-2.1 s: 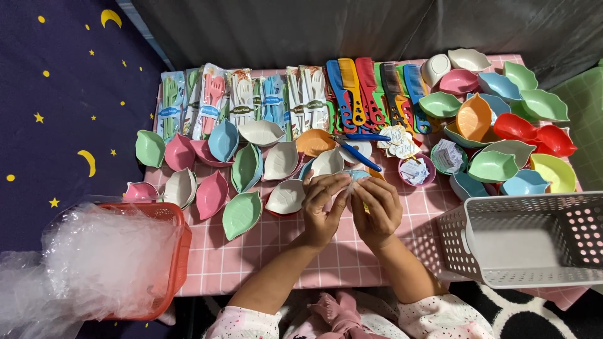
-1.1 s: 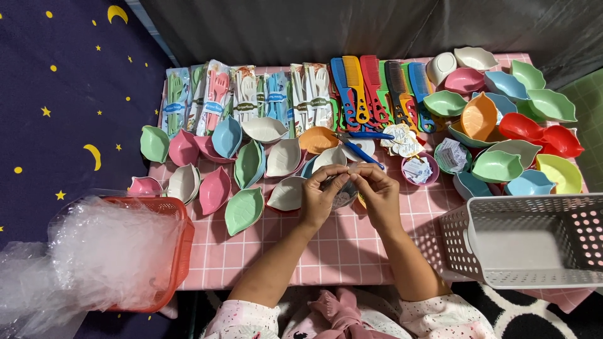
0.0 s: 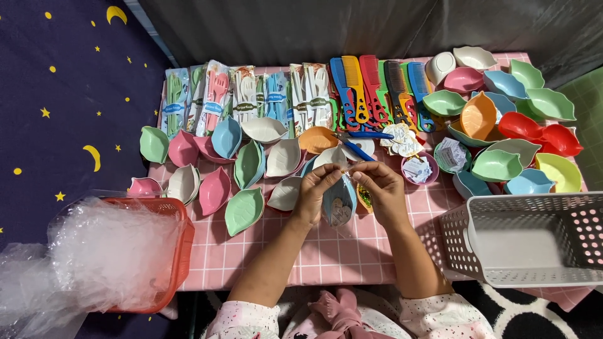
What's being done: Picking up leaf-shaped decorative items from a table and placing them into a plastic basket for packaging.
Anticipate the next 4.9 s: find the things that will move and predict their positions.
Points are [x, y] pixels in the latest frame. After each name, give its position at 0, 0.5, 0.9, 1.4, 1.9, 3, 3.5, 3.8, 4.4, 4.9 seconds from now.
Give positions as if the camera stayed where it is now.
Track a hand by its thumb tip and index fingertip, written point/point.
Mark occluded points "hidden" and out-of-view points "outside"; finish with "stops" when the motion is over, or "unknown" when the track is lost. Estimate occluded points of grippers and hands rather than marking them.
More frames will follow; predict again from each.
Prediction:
blue leaf dish in a clear bag with tag: [339, 201] [340, 202] [343, 198] [342, 198] [343, 203] [334, 206] [328, 206] stops
left hand: [341, 173]/[344, 170] [347, 175]/[348, 170] [346, 176]/[347, 169] [347, 178]/[353, 171] [353, 187]/[359, 183] [348, 186]/[351, 181] [344, 185]/[346, 180] stops
right hand: [354, 175]/[352, 169] [350, 174]/[349, 171] [348, 176]/[349, 171] [347, 179]/[350, 176] [362, 174]/[364, 172] [351, 177]/[348, 173] [351, 181]/[347, 179] stops

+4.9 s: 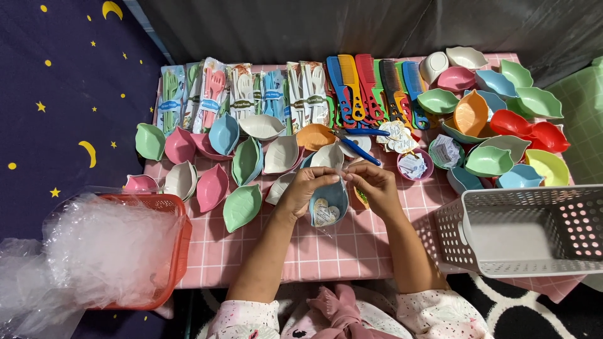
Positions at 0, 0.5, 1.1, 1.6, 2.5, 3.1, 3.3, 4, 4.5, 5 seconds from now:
blue leaf dish in a clear bag with tag: [328, 203] [324, 203] [325, 206] [323, 202] [326, 199] [334, 198] [343, 197] stops
right hand: [344, 178]/[343, 173] [343, 179]/[344, 179] [351, 186]/[349, 182] [350, 178]/[348, 180] [356, 172]/[355, 172] [344, 181]/[345, 179] [347, 182]/[348, 180] [346, 179]/[346, 178] [349, 178]/[348, 175] [350, 174]/[355, 169]

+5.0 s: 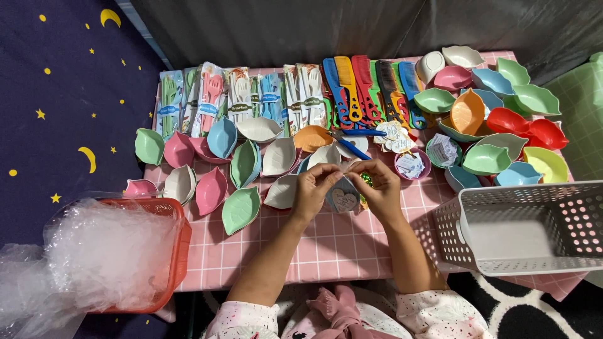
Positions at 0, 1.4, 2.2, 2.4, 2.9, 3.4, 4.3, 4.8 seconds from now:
right hand: [346, 173]/[351, 169] [348, 170]/[348, 168] [341, 175]/[343, 172] [341, 175]/[343, 172] [344, 173]/[349, 172] [339, 174]/[339, 171] [346, 174]/[347, 174] [344, 174]/[341, 169]

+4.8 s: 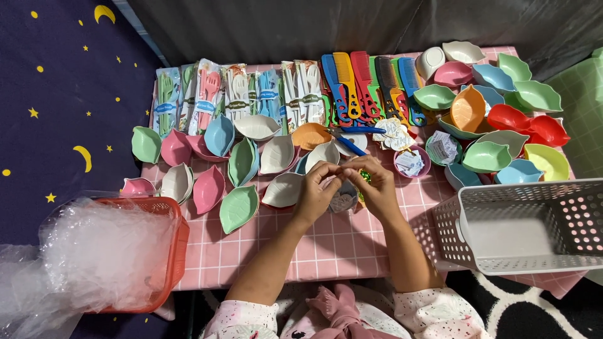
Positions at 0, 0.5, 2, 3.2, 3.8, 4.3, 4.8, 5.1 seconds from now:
blue leaf dish in a clear bag with tag: [342, 196] [336, 204] [334, 166] [419, 232] [596, 213] [577, 208] stops
left hand: [344, 175]/[345, 172] [342, 173]/[340, 172] [334, 174]/[313, 152] [394, 252]/[389, 188] [303, 177]/[305, 160] [276, 180]/[286, 172] [184, 237]/[178, 237] [180, 266]/[131, 275]
right hand: [342, 172]/[339, 166] [348, 165]/[346, 160] [339, 173]/[347, 150] [433, 220]/[437, 205] outside [590, 205]/[599, 190] [590, 205]/outside [594, 200]/outside

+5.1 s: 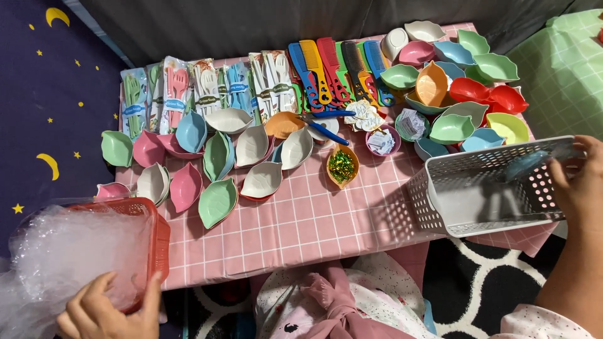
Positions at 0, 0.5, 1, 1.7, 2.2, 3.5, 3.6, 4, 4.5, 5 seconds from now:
green leaf dish: [451, 129] [451, 129] [451, 129] [451, 128] [420, 106] [329, 200] [328, 202] [319, 192] [315, 184] [314, 183]
clear plastic bag: hidden hidden [197, 260] [297, 190] [311, 202] [326, 206] [325, 207] [314, 202] [309, 195] [308, 194]
left hand: [160, 266]/[109, 280] [79, 298]/[97, 280] [165, 301]/[161, 261] [285, 166]/[291, 149] [303, 179]/[316, 163] [321, 170]/[333, 164] [321, 172]/[335, 166] [309, 185]/[316, 177] [298, 174]/[306, 172] [295, 174]/[305, 173]
right hand: [552, 161]/[573, 139] [557, 154]/[587, 137] [552, 114]/[559, 110] [471, 125]/[475, 115] [458, 92]/[450, 78] [334, 191]/[337, 173] [343, 194]/[340, 176] [326, 169]/[322, 166] [395, 127]/[401, 119] [405, 129]/[412, 130]

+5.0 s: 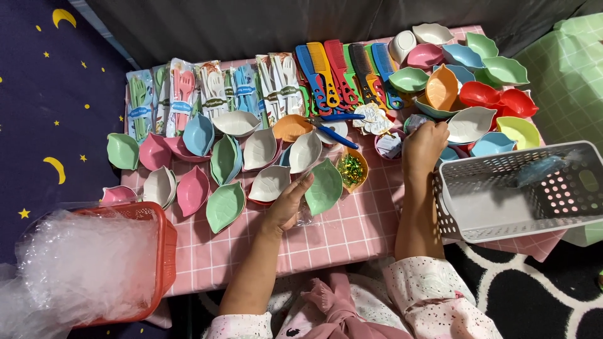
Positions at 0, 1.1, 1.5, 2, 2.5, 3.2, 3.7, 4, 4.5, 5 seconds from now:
green leaf dish: [323, 186] [324, 187] [325, 186] [329, 188] [326, 187] [319, 182] [319, 179] [320, 171] [328, 182] [329, 181]
clear plastic bag: [317, 198] [318, 199] [319, 199] [324, 199] [322, 196] [319, 185] [319, 175] [319, 163] [326, 175] [328, 175]
small white paper label: hidden hidden hidden [356, 127] [334, 154] [318, 179] [317, 182] [316, 176] [322, 187] [325, 185]
left hand: [304, 177]/[313, 176] [303, 174]/[314, 175] [300, 173]/[312, 171] [305, 174]/[317, 173] [305, 173]/[312, 167] [307, 174]/[317, 161] [302, 163]/[315, 153] [304, 142]/[318, 137] [323, 155]/[331, 162] [324, 152]/[329, 154]
right hand: [415, 132]/[423, 133] [424, 127]/[421, 126] [424, 130]/[423, 128] [371, 137]/[364, 117] [342, 150]/[336, 149] [332, 157]/[327, 124] [325, 157]/[328, 154] [326, 137]/[332, 129] [329, 148]/[321, 146] [330, 146]/[321, 148]

